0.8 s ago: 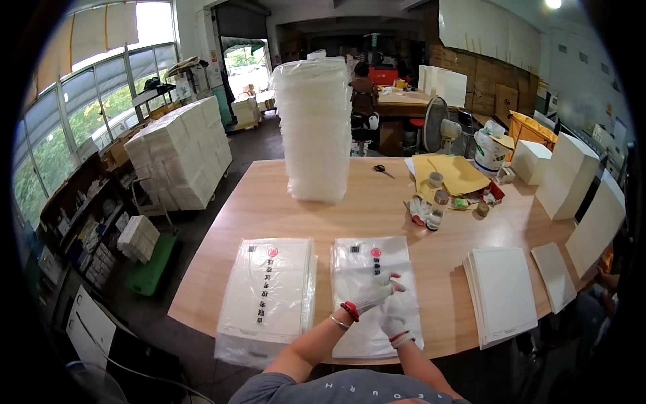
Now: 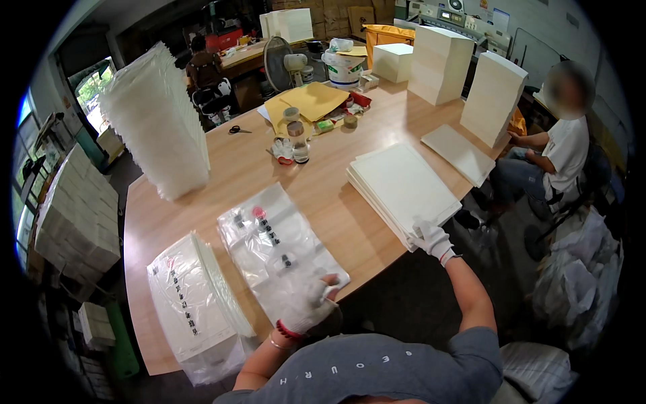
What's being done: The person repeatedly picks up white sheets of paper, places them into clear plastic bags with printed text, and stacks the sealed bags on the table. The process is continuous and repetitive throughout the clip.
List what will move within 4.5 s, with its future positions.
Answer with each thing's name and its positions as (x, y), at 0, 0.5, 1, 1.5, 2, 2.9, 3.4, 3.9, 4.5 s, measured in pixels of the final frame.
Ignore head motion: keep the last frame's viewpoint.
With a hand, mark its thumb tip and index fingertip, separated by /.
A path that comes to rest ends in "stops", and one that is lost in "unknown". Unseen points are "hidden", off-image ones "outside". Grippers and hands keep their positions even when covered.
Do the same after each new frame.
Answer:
white paper sheet: (407, 189) (402, 212) (377, 254) (318, 272) (306, 275) (300, 278) (195, 283) (185, 297) (185, 297)
clear printed plastic bag: (279, 252) (279, 252) (279, 252) (284, 249) (287, 238) (306, 282) (200, 294) (187, 305) (187, 305)
left hand: (331, 291)/(330, 276) (370, 266)/(378, 264) (377, 315)/(366, 283) (338, 273)/(338, 256) (268, 275)/(265, 265) (296, 353)/(299, 350) (193, 368)/(199, 365) (270, 364)/(268, 363) (297, 273)/(296, 275)
right hand: (411, 241)/(416, 218) (400, 260)/(401, 256) (372, 280)/(374, 269) (347, 294)/(348, 280) (333, 245)/(333, 231) (378, 319)/(373, 308) (263, 322)/(259, 322) (299, 333)/(298, 333) (316, 290)/(313, 291)

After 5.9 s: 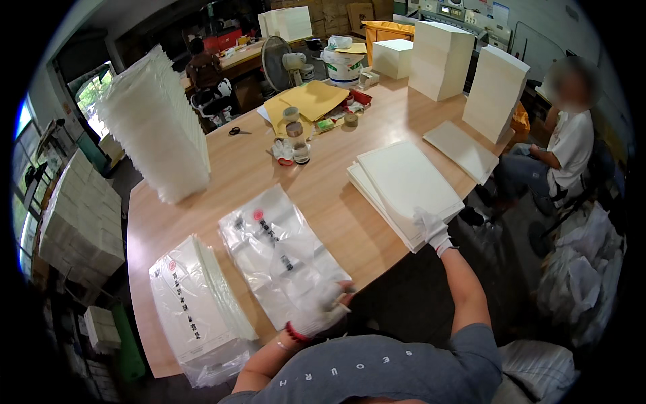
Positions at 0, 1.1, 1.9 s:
white paper sheet: (409, 185) (350, 264) (315, 275)
clear printed plastic bag: (282, 254) (278, 254) (293, 240)
left hand: (345, 297)/(349, 287) (286, 266)/(269, 248) (278, 274)/(269, 266)
right hand: (415, 222)/(416, 210) (374, 303)/(373, 289) (337, 244)/(340, 230)

